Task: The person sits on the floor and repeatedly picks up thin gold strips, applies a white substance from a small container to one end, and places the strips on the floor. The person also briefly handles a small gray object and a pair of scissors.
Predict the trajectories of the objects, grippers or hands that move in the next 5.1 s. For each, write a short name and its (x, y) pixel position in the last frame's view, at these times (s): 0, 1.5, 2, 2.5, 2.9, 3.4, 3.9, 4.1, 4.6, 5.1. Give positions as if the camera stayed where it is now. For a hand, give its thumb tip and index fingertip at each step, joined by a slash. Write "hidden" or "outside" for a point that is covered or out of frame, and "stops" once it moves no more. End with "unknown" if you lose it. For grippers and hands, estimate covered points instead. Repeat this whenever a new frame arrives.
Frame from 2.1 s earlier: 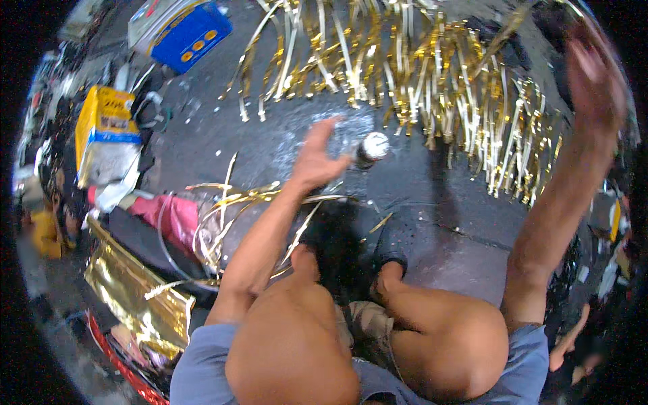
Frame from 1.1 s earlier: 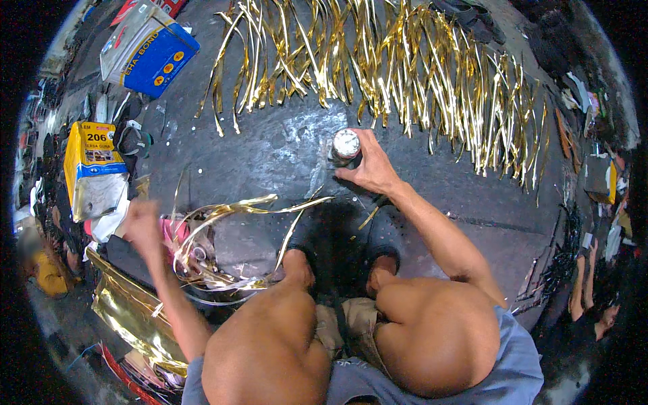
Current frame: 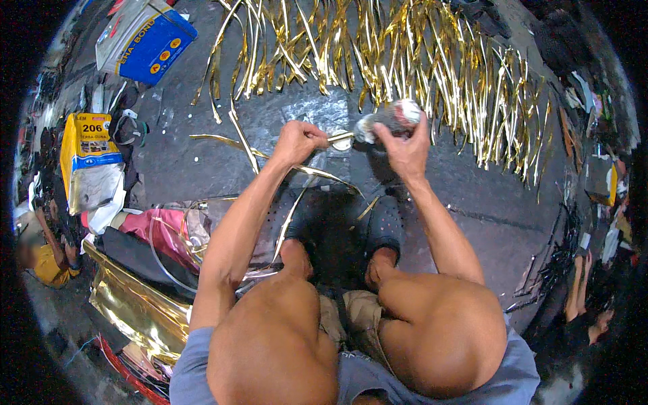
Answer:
glue bottle with white end: (390, 120) (351, 133) (344, 136) (344, 136) (350, 130) (374, 119) (353, 127) (351, 134) stops
thin gold strip: (332, 139) (475, 113) hidden hidden hidden hidden hidden hidden hidden hidden
thin gold strip: (245, 145) (245, 145) (245, 145) (238, 148) (291, 165) (296, 180) (331, 142) (268, 169) (267, 172) (472, 127)
left hand: (325, 144)/(324, 138) (358, 144)/(353, 122) (243, 126)/(226, 123) (233, 123)/(231, 118) (307, 145)/(310, 124) (314, 163)/(325, 150) (321, 143)/(324, 135) (344, 146)/(348, 114) (346, 143)/(348, 119) (348, 141)/(351, 119)
right hand: (378, 125)/(403, 112) (595, 128)/(596, 105) unknown

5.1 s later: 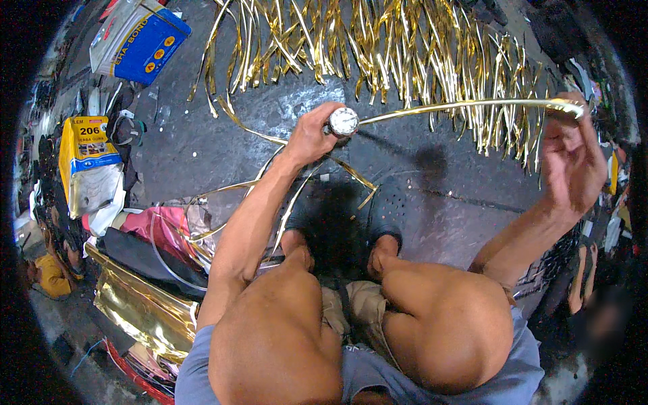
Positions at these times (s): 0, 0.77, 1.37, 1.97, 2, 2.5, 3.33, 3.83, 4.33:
glue bottle with white end: (342, 123) (337, 126) (337, 126) (348, 111) (350, 112) (359, 114) (339, 122) (342, 121) (336, 126)
thin gold strip: (466, 104) (512, 35) hidden hidden hidden hidden hidden hidden hidden
thin gold strip: (277, 141) (285, 144) (139, 117) (289, 179) (289, 181) (326, 131) (267, 165) (481, 67) hidden
thin gold strip: (263, 166) (263, 166) (263, 166) hidden hidden hidden hidden hidden (304, 141)
left hand: (342, 131)/(343, 108) (342, 191)/(350, 183) (147, 143)/(143, 132) (312, 149)/(322, 133) (312, 149)/(322, 133) (321, 131)/(320, 126) (336, 131)/(342, 105) (342, 133)/(341, 105) (294, 149)/(293, 141)
right hand: (586, 121)/(571, 88) (517, 63)/(518, 63) (351, 148)/(363, 114) (339, 119)/(364, 101) (337, 122)/(363, 103) (344, 126)/(369, 104) (360, 124)/(366, 115) (595, 107)/(586, 74) unknown

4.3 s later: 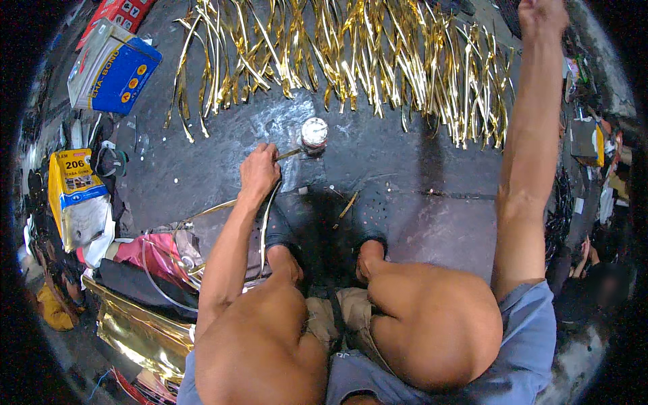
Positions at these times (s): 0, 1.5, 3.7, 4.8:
glue bottle with white end: (314, 137) (356, 120) (316, 136) (337, 105)
thin gold strip: (283, 155) (308, 139) hidden hidden
thin gold strip: (265, 218) (265, 218) (274, 190) (286, 152)
left hand: (275, 163)/(274, 155) (299, 147)/(297, 140) (275, 203)/(267, 191) (292, 149)/(293, 137)

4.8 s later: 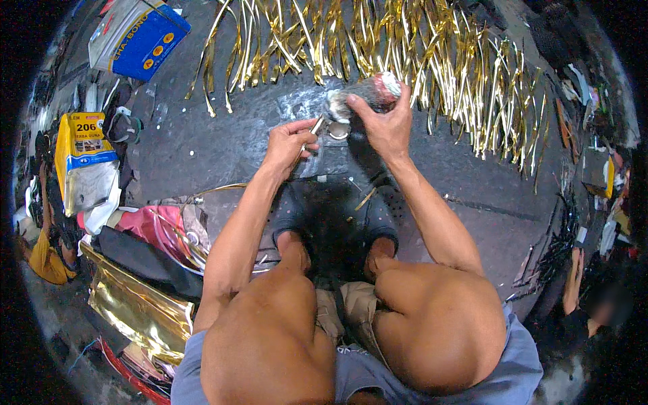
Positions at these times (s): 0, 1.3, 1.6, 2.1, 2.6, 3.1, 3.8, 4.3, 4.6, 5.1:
glue bottle with white end: (366, 97) (349, 128) (339, 128) (349, 125) (343, 128) (343, 128) (388, 113) (368, 117) (387, 108) (342, 119)
thin gold strip: (309, 139) (279, 164) (364, 125) hidden hidden hidden hidden hidden hidden hidden
thin gold strip: (221, 187) (221, 187) (221, 187) (221, 187) (216, 191) (227, 189) (291, 140) (297, 173) (324, 134) (259, 166)
left hand: (314, 137)/(315, 124) (343, 138)/(347, 110) (333, 138)/(341, 113) (335, 136)/(344, 107) (244, 194)/(248, 179) (222, 198)/(223, 187) (302, 142)/(302, 135) (310, 164)/(323, 148) (317, 135)/(318, 132) (339, 140)/(339, 103)
right hand: (348, 99)/(381, 88) (356, 129)/(360, 123) (384, 119)/(389, 115) unknown

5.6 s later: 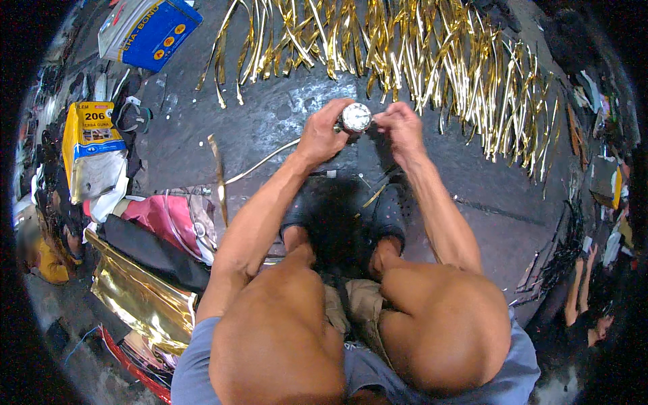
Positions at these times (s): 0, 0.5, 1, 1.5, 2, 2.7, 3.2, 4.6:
glue bottle with white end: (354, 119) (358, 116) (356, 119) (356, 119) (356, 119) (383, 104) (369, 110) (361, 125)
thin gold strip: (271, 156) (477, 127) (540, 74) (552, 63) hidden hidden hidden hidden
thin gold strip: (221, 184) (251, 172) (278, 161) (302, 153) (297, 126) (318, 156) (257, 164) (490, 87)
left hand: (347, 128)/(351, 101) (346, 126)/(354, 99) (346, 144)/(336, 101) (297, 159)/(293, 150) (292, 129)/(293, 122) (333, 145)/(335, 133) (338, 131)/(335, 124) (359, 130)/(365, 108)
right hand: (375, 117)/(385, 112) (580, 149)/(589, 142) unknown

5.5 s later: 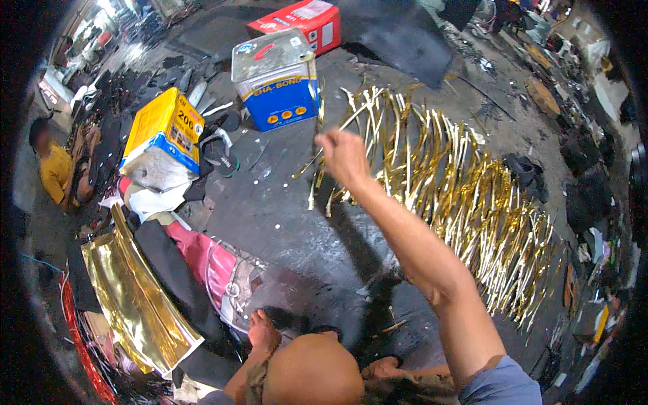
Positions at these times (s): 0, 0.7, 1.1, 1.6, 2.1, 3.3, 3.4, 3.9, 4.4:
small gray object: hidden hidden outside outside outside outside (436, 403) outside outside
left hand: (271, 330)/(259, 314) (268, 321)/(259, 307) (248, 305)/(242, 291) (238, 268)/(229, 258) outside/(186, 388) outside (430, 403)/(428, 401) outside outside
right hand: (324, 138)/(330, 136) (521, 334)/(522, 330) outside (389, 404)/outside outside outside outside outside outside/(454, 400)

